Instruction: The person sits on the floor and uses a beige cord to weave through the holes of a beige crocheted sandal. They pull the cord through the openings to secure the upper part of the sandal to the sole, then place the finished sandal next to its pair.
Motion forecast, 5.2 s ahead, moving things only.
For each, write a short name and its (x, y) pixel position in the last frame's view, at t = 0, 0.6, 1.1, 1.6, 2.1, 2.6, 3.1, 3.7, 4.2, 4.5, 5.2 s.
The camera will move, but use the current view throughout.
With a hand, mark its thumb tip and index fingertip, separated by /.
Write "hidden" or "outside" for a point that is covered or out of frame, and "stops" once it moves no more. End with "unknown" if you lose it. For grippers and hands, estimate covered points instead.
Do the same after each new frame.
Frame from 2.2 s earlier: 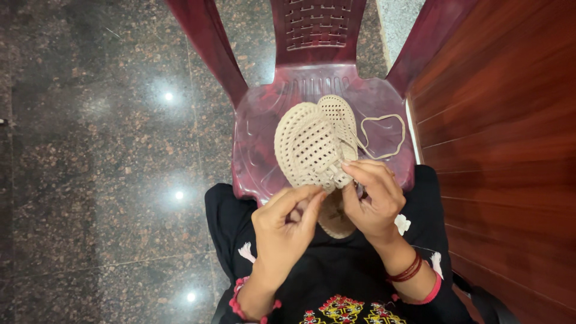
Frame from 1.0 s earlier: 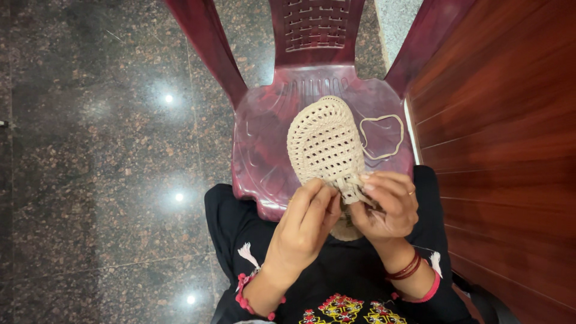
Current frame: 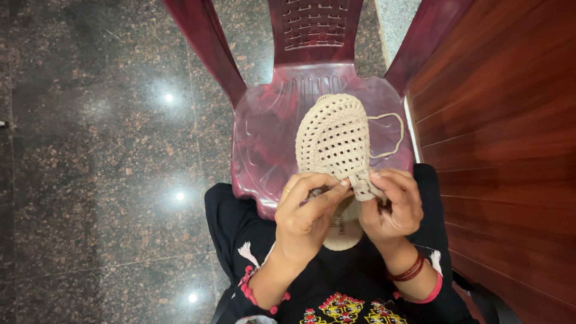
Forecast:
beige crocheted sandal: (337, 164) (343, 160) (347, 160) (347, 162) (348, 164) (337, 172) (336, 172) (336, 172) (338, 173) (339, 174) (338, 181)
beige cord: (365, 180) (370, 187) (373, 186) (366, 183) (355, 186) (369, 183) (371, 182) (371, 183) (366, 191) (363, 202) (358, 214)
left hand: (347, 197)/(346, 181) (338, 190)/(333, 182) (327, 196)/(333, 185) (317, 200)/(310, 200) (284, 206)/(279, 199) (329, 203)/(323, 202) (349, 212)/(342, 196) (347, 215)/(342, 199) (345, 220)/(341, 215) (339, 230)/(339, 225) (323, 257)/(324, 252)
right hand: (362, 182)/(376, 174) (353, 188)/(381, 181) (356, 185)/(391, 175) (357, 190)/(397, 171) (359, 192)/(407, 173) (360, 200)/(419, 180) (358, 196)/(414, 202) (365, 192)/(381, 187) (374, 186)/(385, 182) (374, 185)/(389, 181) (379, 192)/(389, 182)

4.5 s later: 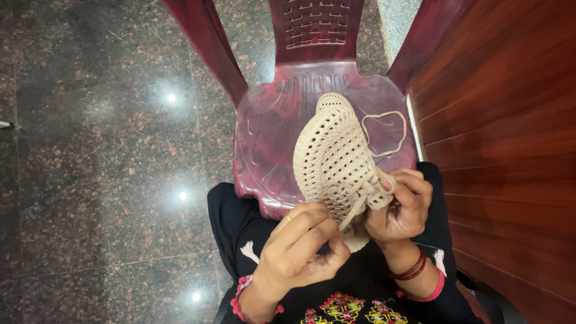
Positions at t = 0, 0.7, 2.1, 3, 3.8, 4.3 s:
beige crocheted sandal: (337, 173) (336, 180) (326, 162) (319, 164) (310, 167) (305, 169)
beige cord: (360, 200) (356, 212) (347, 182) (345, 180) (323, 177) (295, 193)
left hand: (336, 228)/(335, 223) (320, 255)/(321, 250) (341, 195)/(334, 195) (343, 194)/(336, 191) (317, 189)/(311, 183) (335, 217)/(335, 206)
right hand: (372, 183)/(387, 178) (377, 190)/(387, 180) (364, 177)/(368, 168) (351, 178)/(358, 174) (338, 175)/(344, 165) (337, 178)/(342, 166)

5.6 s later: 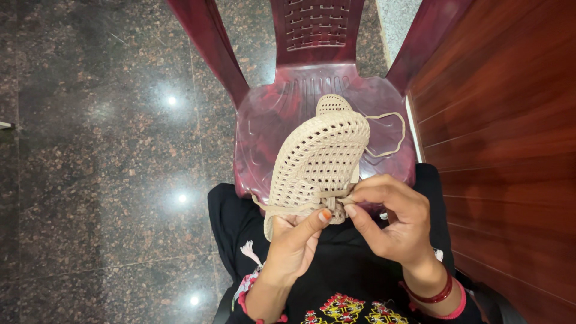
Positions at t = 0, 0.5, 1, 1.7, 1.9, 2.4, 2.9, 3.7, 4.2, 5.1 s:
beige crocheted sandal: (313, 173) (316, 171) (306, 167) (306, 165) (308, 163) (303, 163) (300, 167) (292, 163) (295, 162) (285, 159)
beige cord: (337, 198) (336, 198) (328, 197) (329, 189) (329, 188) (316, 199) (310, 212) (307, 214) (302, 219) (289, 221)
left hand: (326, 213)/(318, 176) (330, 215)/(322, 179) (318, 213)/(308, 177) (326, 213)/(313, 174) (327, 211)/(315, 174) (323, 201)/(312, 182) (322, 202)/(310, 183) (309, 214)/(320, 207) (315, 219)/(312, 213) (314, 207)/(304, 199)
right hand: (349, 205)/(353, 197) (352, 209)/(350, 201) (357, 202)/(350, 196) (345, 201)/(347, 189) (347, 196)/(347, 185) (337, 222)/(320, 200) (334, 237)/(319, 209) (314, 246)/(307, 231) (301, 263)/(300, 252) (291, 269)/(284, 259)

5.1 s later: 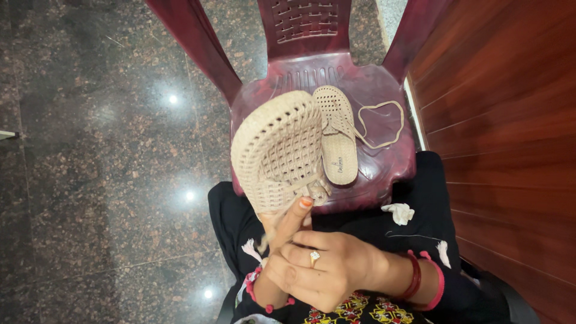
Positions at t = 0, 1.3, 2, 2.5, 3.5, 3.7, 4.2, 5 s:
beige crocheted sandal: (279, 157) (300, 154) (298, 159) (294, 163) (297, 172) (299, 170) (311, 170) (350, 178)
beige cord: (281, 220) (332, 190) (320, 186) (313, 186) (317, 190) (323, 190) (332, 192) (358, 201)
left hand: (310, 203)/(300, 196) (321, 206)/(303, 168) (319, 205)/(309, 176) (316, 209)/(304, 177) (307, 205)/(300, 177) (318, 208)/(304, 175) (319, 210)/(319, 182) (342, 217)/(346, 194)
right hand: (282, 269)/(275, 259) (335, 195)/(345, 185) (331, 198)/(334, 183) (328, 200)/(324, 188) (329, 208)/(330, 196) (343, 204)/(337, 197) (348, 205)/(347, 194) (368, 212)/(371, 210)

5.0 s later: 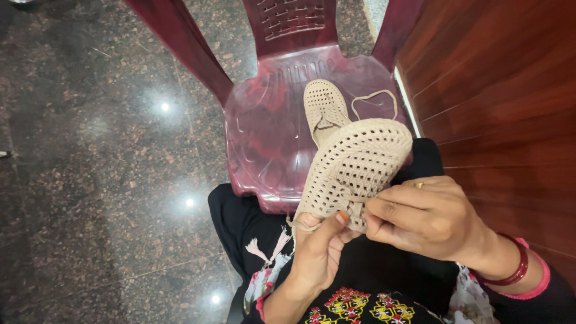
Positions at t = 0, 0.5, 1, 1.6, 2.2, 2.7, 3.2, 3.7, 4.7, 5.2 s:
beige crocheted sandal: (347, 176) (334, 168) (302, 144) (309, 152) (313, 159) (313, 162) (315, 167) (318, 166) (300, 177) (271, 180)
beige cord: (356, 200) (353, 194) (321, 166) (319, 178) (321, 180) (331, 198) (322, 209) (323, 209) (315, 233) (302, 236)
left hand: (342, 216)/(345, 192) (343, 209)/(345, 188) (309, 181)/(315, 171) (325, 201)/(322, 187) (310, 195)/(312, 192) (322, 218)/(311, 194) (303, 217)/(303, 191) (310, 223)/(314, 203) (323, 223)/(322, 208) (318, 210)/(311, 199)
right hand: (368, 210)/(370, 208) (372, 210)/(364, 197) (342, 181)/(335, 166) (339, 190)/(341, 180) (340, 214)/(337, 188) (341, 211)/(343, 210) (332, 219)/(331, 218) (340, 234)/(338, 218) (333, 240)/(329, 229) (305, 252)/(309, 236)

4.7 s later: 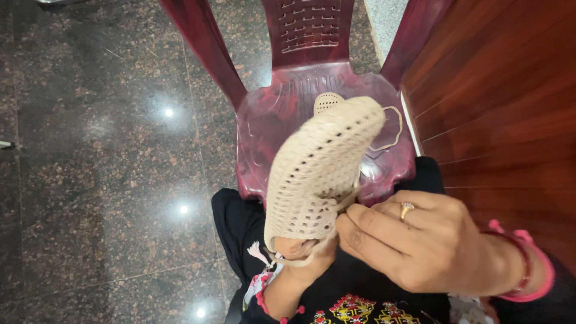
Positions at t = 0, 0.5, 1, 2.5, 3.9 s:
beige crocheted sandal: (317, 175) (287, 177) (290, 169) (296, 175) (326, 160)
beige cord: (335, 221) (317, 228) (318, 225) (313, 225) (354, 163)
left hand: (335, 220)/(336, 205) (329, 209)/(324, 198) (324, 205)/(317, 194) (327, 189)/(324, 187) (339, 213)/(348, 195)
right hand: (350, 229)/(349, 218) (318, 245)/(326, 227) (338, 230)/(330, 214) (319, 245)/(317, 234) (368, 170)/(374, 166)

